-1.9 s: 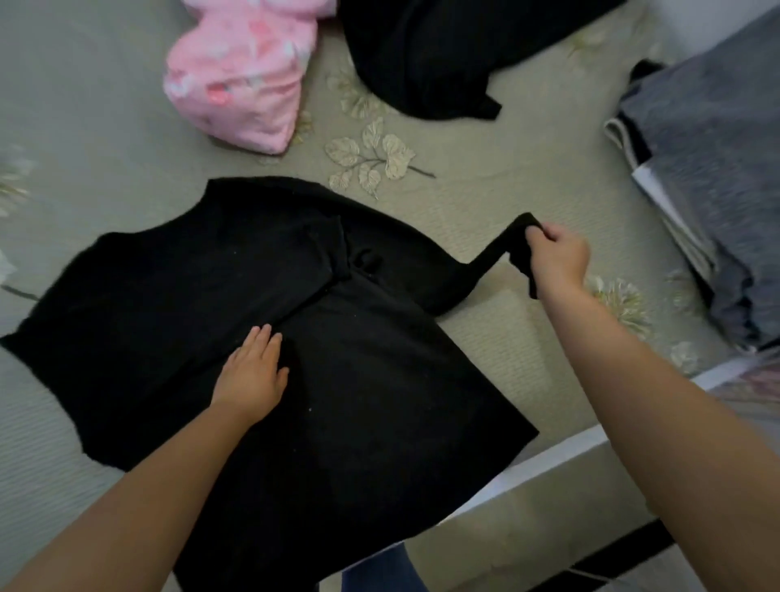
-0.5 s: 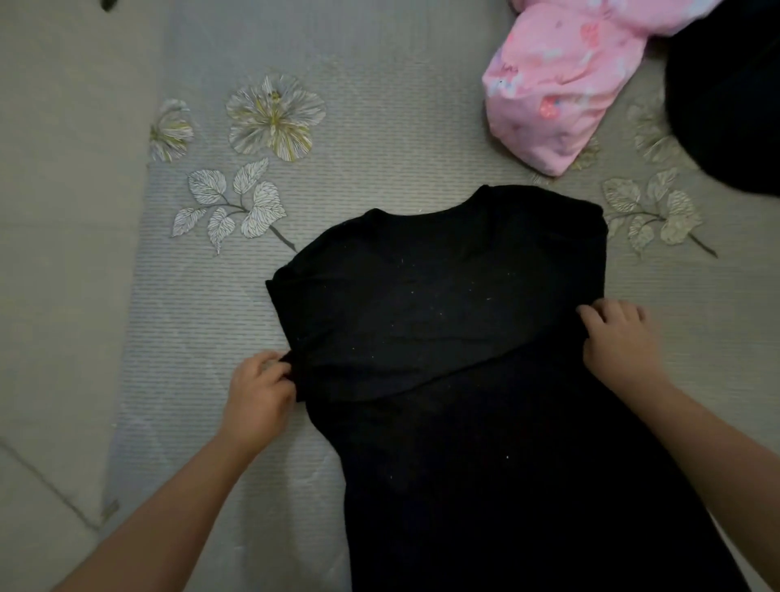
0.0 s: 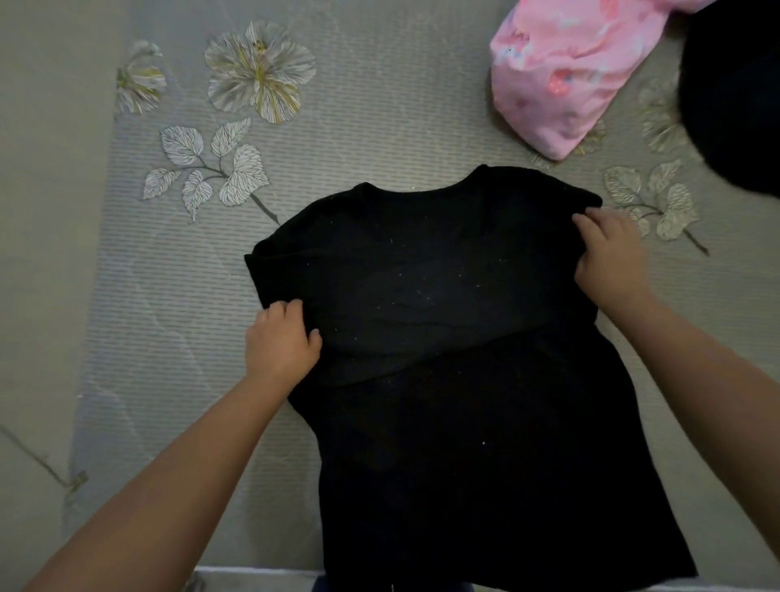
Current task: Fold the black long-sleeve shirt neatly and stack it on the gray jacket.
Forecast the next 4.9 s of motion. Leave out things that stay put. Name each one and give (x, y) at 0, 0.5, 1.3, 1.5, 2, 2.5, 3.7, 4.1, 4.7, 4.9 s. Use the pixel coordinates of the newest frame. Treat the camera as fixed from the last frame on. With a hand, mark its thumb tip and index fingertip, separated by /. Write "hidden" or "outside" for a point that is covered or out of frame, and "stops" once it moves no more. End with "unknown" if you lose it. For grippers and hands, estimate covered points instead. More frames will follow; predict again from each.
black long-sleeve shirt: (457, 381) (454, 367) (460, 363) (459, 363) (460, 366) (472, 377) (459, 423) (466, 449) (477, 430) (490, 447)
left hand: (310, 323)/(294, 308) (296, 286)/(291, 294) (297, 277)/(291, 279) (296, 278)/(293, 277) (374, 330)/(354, 288) (348, 359)/(358, 307) outside/(525, 557) outside/(487, 565) outside/(413, 577) outside
right hand: (595, 253)/(583, 223) (587, 232)/(580, 236) (624, 183)/(610, 173) (613, 206)/(606, 189) (574, 317)/(604, 276) (616, 323)/(616, 292) outside/(706, 575) (739, 536)/(708, 515) (619, 538)/(596, 496) (648, 545)/(612, 506)

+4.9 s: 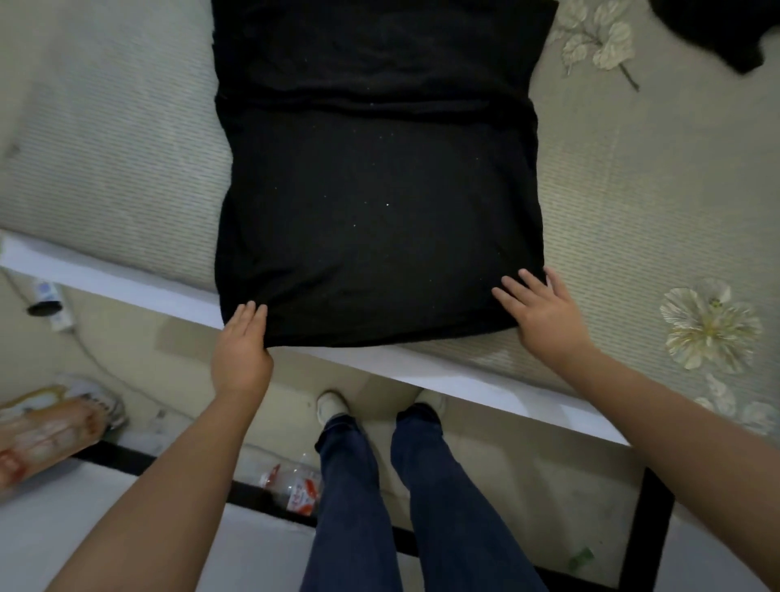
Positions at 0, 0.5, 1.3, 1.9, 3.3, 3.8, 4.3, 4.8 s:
black long-sleeve shirt: (380, 159) (371, 237) (381, 176) (396, 196) (382, 164) (341, 142) (323, 155) (328, 160)
left hand: (244, 346)/(250, 305) (165, 419)/(203, 368) (175, 44)/(180, 47) (306, 27)/(305, 0) (513, 116)/(528, 123) (380, 51)/(371, 59) (213, 71)/(263, 67) (217, 107)/(264, 102)
right hand: (518, 311)/(494, 278) (542, 454)/(502, 412) (588, 103)/(579, 113) (533, 74)/(550, 51) (517, 223)/(518, 229) (352, 197)/(371, 177) (173, 213)/(222, 198) (247, 205)/(288, 181)

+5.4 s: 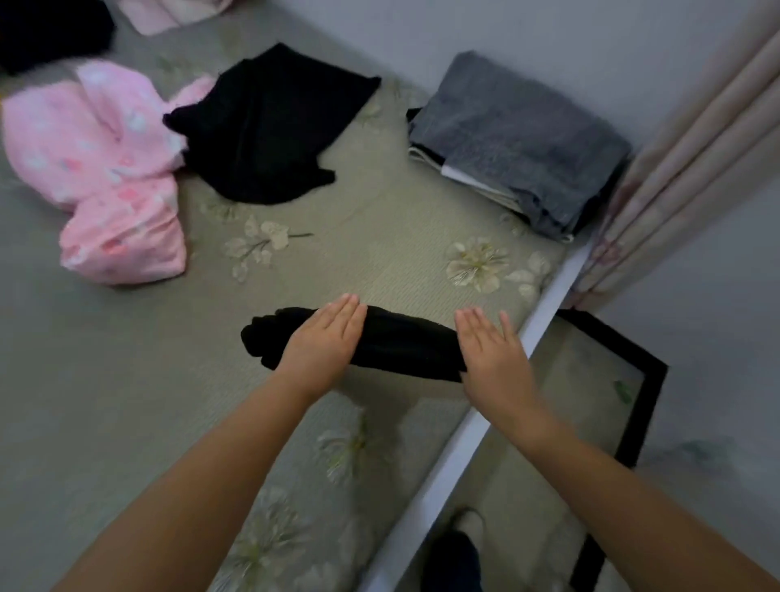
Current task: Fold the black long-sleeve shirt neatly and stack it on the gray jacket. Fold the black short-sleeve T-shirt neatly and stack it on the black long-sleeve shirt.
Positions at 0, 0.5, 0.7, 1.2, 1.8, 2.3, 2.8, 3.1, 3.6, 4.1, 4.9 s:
black long-sleeve shirt: (384, 342) (562, 196) (563, 123) (535, 105) (522, 124) stops
black short-sleeve printed T-shirt: (268, 122) (268, 122) (268, 122) (268, 122) (268, 122) (284, 131) (314, 142) (372, 188) (397, 208) (394, 199) (402, 84)
left hand: (346, 330)/(366, 286) (546, 166)/(572, 128) (550, 81)/(566, 50) (496, 153)/(498, 128) (371, 220)/(346, 211) (342, 250)/(317, 264) (340, 243)/(308, 253) (381, 258)/(376, 254) (441, 318)/(424, 301) (418, 264)/(410, 268) outside
right hand: (481, 383)/(471, 330) (656, 190)/(660, 144) (638, 101)/(650, 57) (537, 153)/(551, 120) (411, 192)/(396, 178) (316, 190)/(295, 177) (397, 210)/(377, 212) (478, 232)/(475, 239) (491, 269)/(480, 265) (487, 201)/(481, 193) outside

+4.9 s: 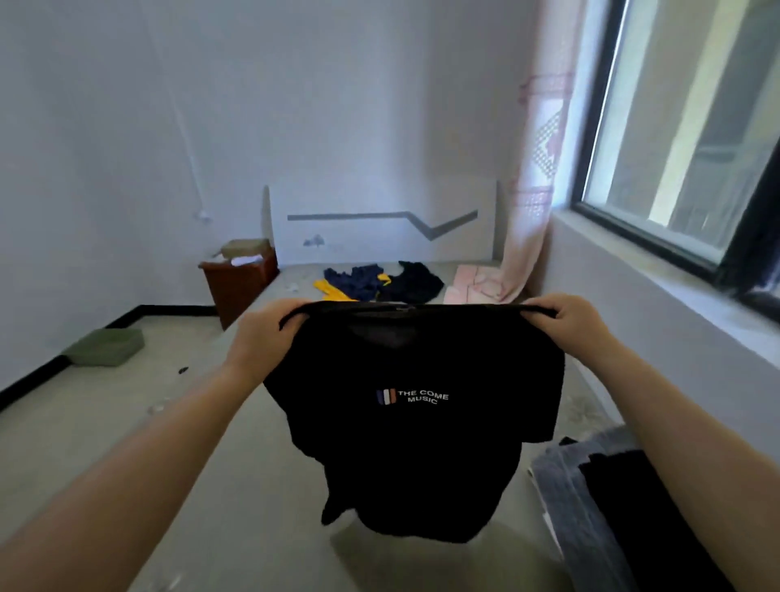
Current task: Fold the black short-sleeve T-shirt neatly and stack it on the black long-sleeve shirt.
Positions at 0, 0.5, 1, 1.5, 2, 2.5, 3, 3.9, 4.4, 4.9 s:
black short-sleeve printed T-shirt: (414, 415) (363, 461) (305, 552) (325, 576) (339, 559) (346, 571) (343, 558) (329, 563) (334, 567) (343, 573)
left hand: (296, 311)/(305, 297) (88, 334)/(94, 325) (172, 397)/(165, 399) (241, 432)/(235, 437) (282, 411)/(273, 407) (239, 467)/(251, 461) (244, 444)/(238, 449) (221, 464)/(221, 460) (236, 487)/(239, 477) (212, 533)/(232, 518)
right hand: (524, 314)/(516, 309) (502, 341)/(489, 320) (406, 417)/(412, 432) (392, 425)/(394, 428) (393, 415)/(396, 407) (306, 491)/(313, 470) (291, 479)/(303, 474) (290, 476)/(303, 473) (296, 478)/(303, 465) (296, 480)/(303, 465)

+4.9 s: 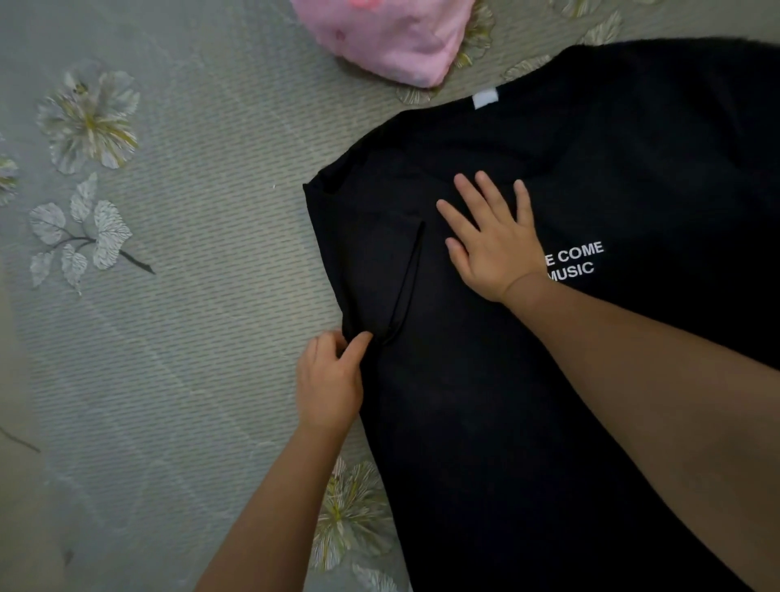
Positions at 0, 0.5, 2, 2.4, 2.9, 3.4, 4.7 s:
black short-sleeve printed T-shirt: (567, 330) (582, 352) (557, 326) (572, 327) (586, 348) (589, 419) (594, 411)
left hand: (342, 378)/(360, 345) (436, 343)/(431, 304) (618, 245)/(555, 203) (607, 247)/(555, 205) (663, 420)/(636, 354) outside/(602, 542) outside/(481, 587)
right hand: (447, 238)/(440, 196) (600, 199)/(589, 169) (730, 310)/(748, 268) (712, 313)/(732, 263) (728, 309)/(750, 252) outside outside/(779, 503)

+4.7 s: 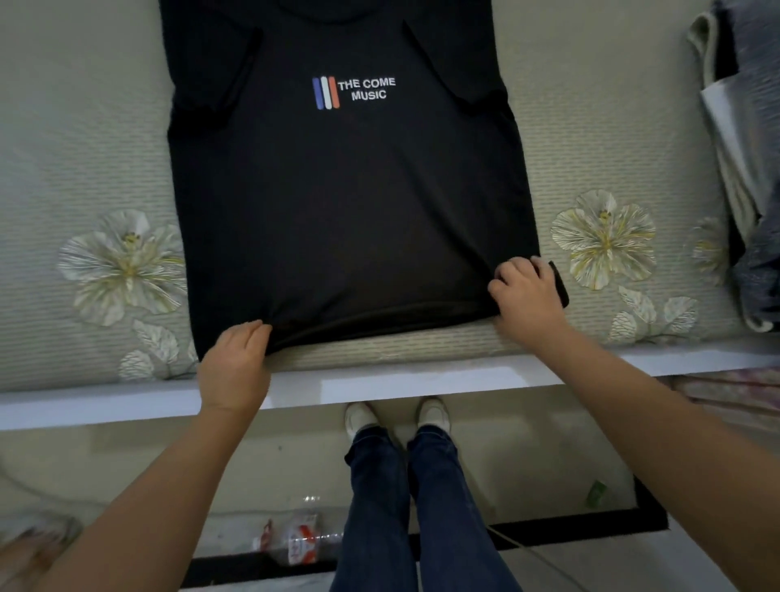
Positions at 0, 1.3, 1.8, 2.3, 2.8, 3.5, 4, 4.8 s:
black short-sleeve printed T-shirt: (356, 159) (374, 176) (367, 172) (350, 171) (398, 174) (291, 143) (277, 163) (338, 103)
left hand: (237, 361)/(257, 334) (153, 90)/(162, 86) (189, 59)/(167, 55) (414, 116)/(429, 97) (513, 105)/(514, 108) (230, 52)/(261, 55) (172, 122)/(217, 109) (292, 5)/outside
right hand: (504, 305)/(495, 285) (539, 75)/(552, 91) (505, 57)/(510, 55) (521, 190)/(536, 193) (524, 223)/(534, 230) (252, 229)/(244, 204) (132, 281)/(193, 260) (406, 199)/(452, 133)

